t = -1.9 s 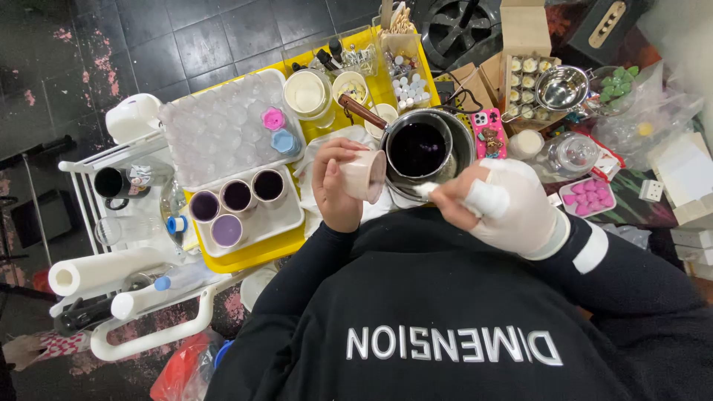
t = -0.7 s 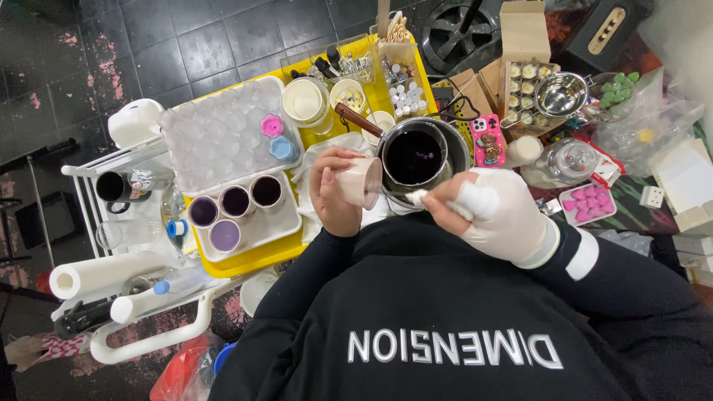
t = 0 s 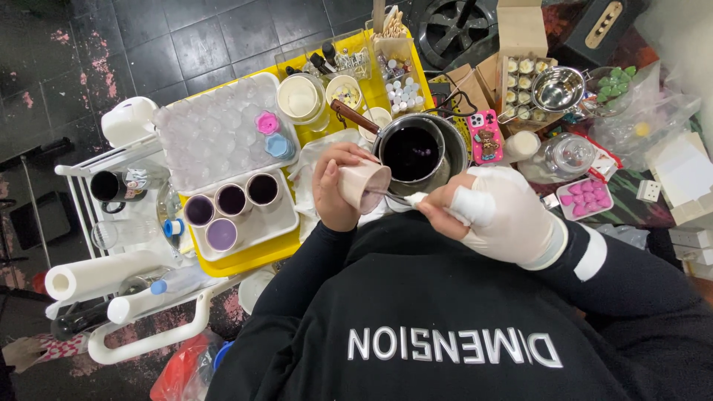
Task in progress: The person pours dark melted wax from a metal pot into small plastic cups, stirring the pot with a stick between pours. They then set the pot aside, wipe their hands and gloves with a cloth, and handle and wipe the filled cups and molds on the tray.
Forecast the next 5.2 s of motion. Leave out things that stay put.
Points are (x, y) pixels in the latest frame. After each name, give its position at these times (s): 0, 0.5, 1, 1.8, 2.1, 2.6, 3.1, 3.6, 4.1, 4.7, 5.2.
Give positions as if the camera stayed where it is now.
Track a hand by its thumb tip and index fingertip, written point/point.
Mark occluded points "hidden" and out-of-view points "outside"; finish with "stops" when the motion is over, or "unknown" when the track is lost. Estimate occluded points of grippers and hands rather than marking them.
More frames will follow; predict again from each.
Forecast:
pale pink paper cup: (364, 186) (355, 182) (356, 183) (358, 182) (357, 182) (358, 181) (363, 176) (379, 180) (388, 189) (390, 202) (395, 201)
white-handled metal stirring tool: (419, 200) (425, 190) (428, 197) (438, 195) (443, 188) (444, 191) (464, 180) (495, 173) (476, 184) (455, 177) (448, 172)
left hand: (333, 165)/(356, 163) (318, 172)/(340, 162) (321, 180)/(341, 167) (324, 181)/(344, 165) (326, 181)/(343, 166) (328, 177)/(343, 165) (325, 168)/(350, 156) (349, 150)/(382, 154) (361, 162)/(405, 181) (374, 172)/(409, 199) (380, 173)/(407, 205)
right hand: (423, 212)/(440, 210) (441, 191)/(446, 192) (442, 201)/(450, 198) (460, 186)/(466, 188) (467, 182)/(472, 186) (459, 194)/(467, 192) (492, 173)/(497, 185) (536, 163)/(544, 171) (500, 183)/(512, 179) (473, 191)/(473, 177) (464, 179)/(472, 167)

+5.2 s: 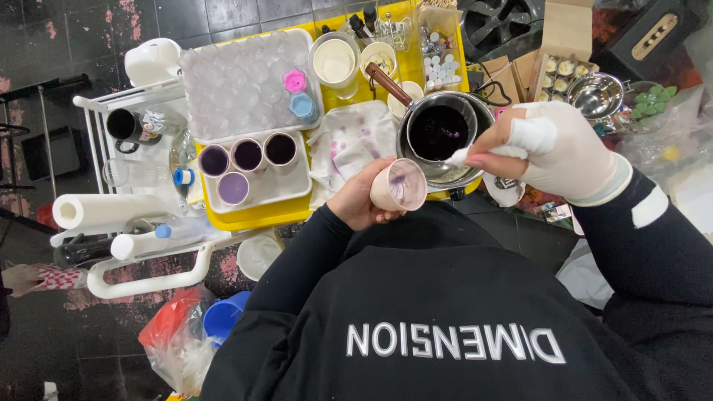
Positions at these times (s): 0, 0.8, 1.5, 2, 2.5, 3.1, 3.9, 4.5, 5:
pale pink paper cup: (399, 186) (404, 183) (404, 181) (405, 180) (401, 162) (384, 162) (379, 162) (379, 166) (377, 168)
white-handled metal stirring tool: (458, 158) (459, 165) (480, 170) (486, 166) (453, 171) (436, 185) (422, 198) (428, 199) (442, 181)
left hand: (388, 155)/(410, 192) (389, 151)/(414, 184) (390, 155)/(401, 162) (385, 152)/(402, 160) (370, 150)/(393, 137) (342, 150)/(372, 136) (334, 151)/(364, 135) (337, 148)/(365, 138) (331, 154)/(362, 142)
right hand: (472, 167)/(483, 156) (469, 183)/(482, 172) (493, 179)/(503, 173) (513, 162)/(521, 163) (456, 181)/(464, 182) (440, 206)/(456, 206) (424, 222)/(438, 217) (429, 219)/(446, 216) (450, 199)/(463, 199)

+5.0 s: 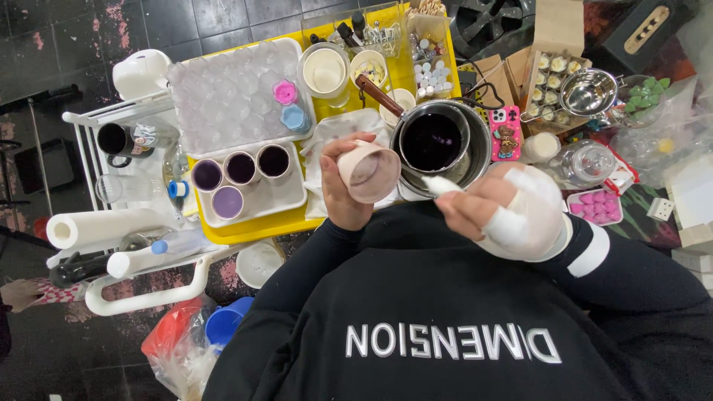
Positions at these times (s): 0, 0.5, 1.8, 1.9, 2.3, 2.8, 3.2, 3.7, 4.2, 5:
pale pink paper cup: (369, 172) (373, 166) (365, 164) (370, 168) (384, 178) (388, 181) (392, 185) (389, 190) (392, 195) (395, 194)
white-handled metal stirring tool: (432, 184) (430, 186) (456, 158) (457, 166) (444, 186) (440, 190) (423, 218) (422, 214) (437, 217) (431, 206)
left hand: (322, 160)/(353, 146) (330, 166)/(355, 147) (330, 148)/(359, 137) (344, 146)/(372, 138) (360, 138)/(397, 156) (372, 150)/(404, 174) (378, 155)/(403, 181) (379, 159)/(401, 180) (385, 163)/(408, 180) (386, 165)/(409, 181)
right hand: (441, 202)/(454, 202) (432, 202)/(445, 201) (487, 138)/(496, 149) (490, 151)/(500, 158) (449, 201)/(461, 195) (443, 212)/(453, 202) (427, 250)/(436, 235) (430, 240)/(441, 236) (455, 250)/(455, 238) (443, 235)/(453, 227)

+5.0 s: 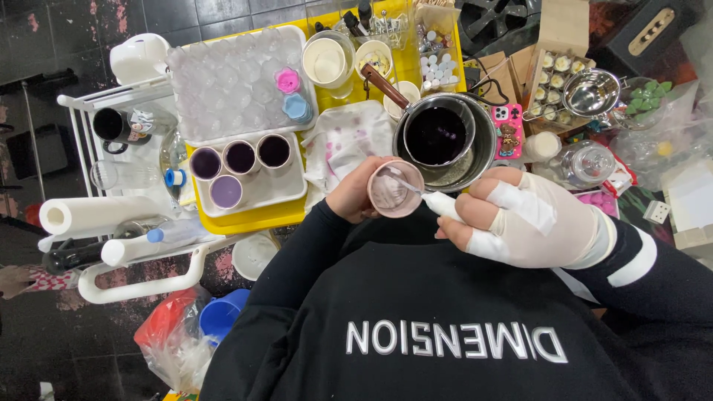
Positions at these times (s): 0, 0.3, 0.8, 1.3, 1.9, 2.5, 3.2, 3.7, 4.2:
pale pink paper cup: (396, 188) (392, 186) (395, 186) (392, 180) (390, 177) (392, 182) (391, 182) (392, 173) (389, 169)
white-handled metal stirring tool: (433, 199) (433, 199) (437, 193) (434, 191) (443, 200) (438, 193) (448, 189) (451, 179) (454, 177)
left hand: (387, 159)/(410, 176) (384, 156)/(404, 175) (387, 156)/(408, 175) (380, 148)/(405, 167) (378, 148)/(400, 163) (382, 150)/(405, 159) (379, 148)/(402, 158) (371, 147)/(394, 150) (365, 155)/(386, 142)
right hand: (444, 229)/(455, 222) (444, 233)/(457, 221) (446, 226)/(453, 214) (444, 228)/(450, 215) (448, 233)/(449, 213) (444, 230)/(452, 214) (456, 212)/(468, 200) (467, 180)/(480, 181) (473, 168)/(483, 171)

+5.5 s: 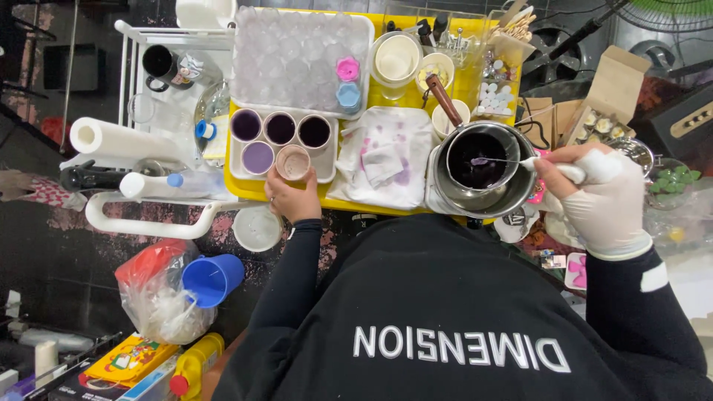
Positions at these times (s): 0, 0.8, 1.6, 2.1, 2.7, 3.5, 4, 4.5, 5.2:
white-handled metal stirring tool: (528, 164) (533, 163) (545, 189) (578, 187) (564, 168) (553, 184) (549, 173) (574, 173) (550, 177)
left hand: (314, 172)/(274, 166) (313, 177)/(275, 171) (460, 104)/(487, 104) (453, 110)/(484, 107) (440, 119)/(474, 112) (445, 120)/(472, 114) stops
right hand: (537, 164)/(548, 164) (546, 158)/(549, 156) (554, 208)/(556, 193) (597, 199)/(597, 189) (585, 159)/(587, 160) (565, 203)/(569, 187) (572, 175)/(574, 169) (602, 176)/(604, 172) (573, 184)/(575, 176)

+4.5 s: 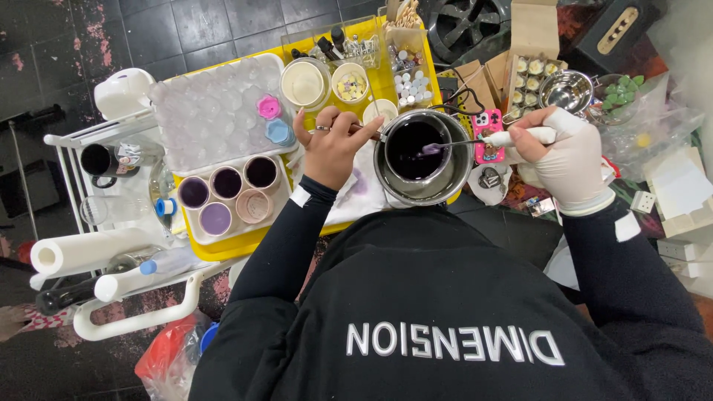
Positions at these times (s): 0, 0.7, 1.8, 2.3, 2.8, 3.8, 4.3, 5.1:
white-handled metal stirring tool: (490, 139) (475, 148) (455, 137) (455, 145) (454, 140) (440, 150) (423, 157) (455, 164)
left hand: (362, 130)/(381, 117) (362, 130)/(380, 117) (358, 130)/(379, 120) (356, 130)/(378, 118) (347, 130)/(372, 115) (337, 133)/(357, 130) (333, 133)/(357, 125) (330, 129)/(350, 124)
right hand: (514, 134)/(516, 129) (497, 147)/(496, 140) (468, 139)/(471, 132) (470, 144)/(471, 139) (467, 141)/(470, 135) (453, 149)/(459, 147) (428, 167)/(438, 160) (469, 172)/(474, 168)

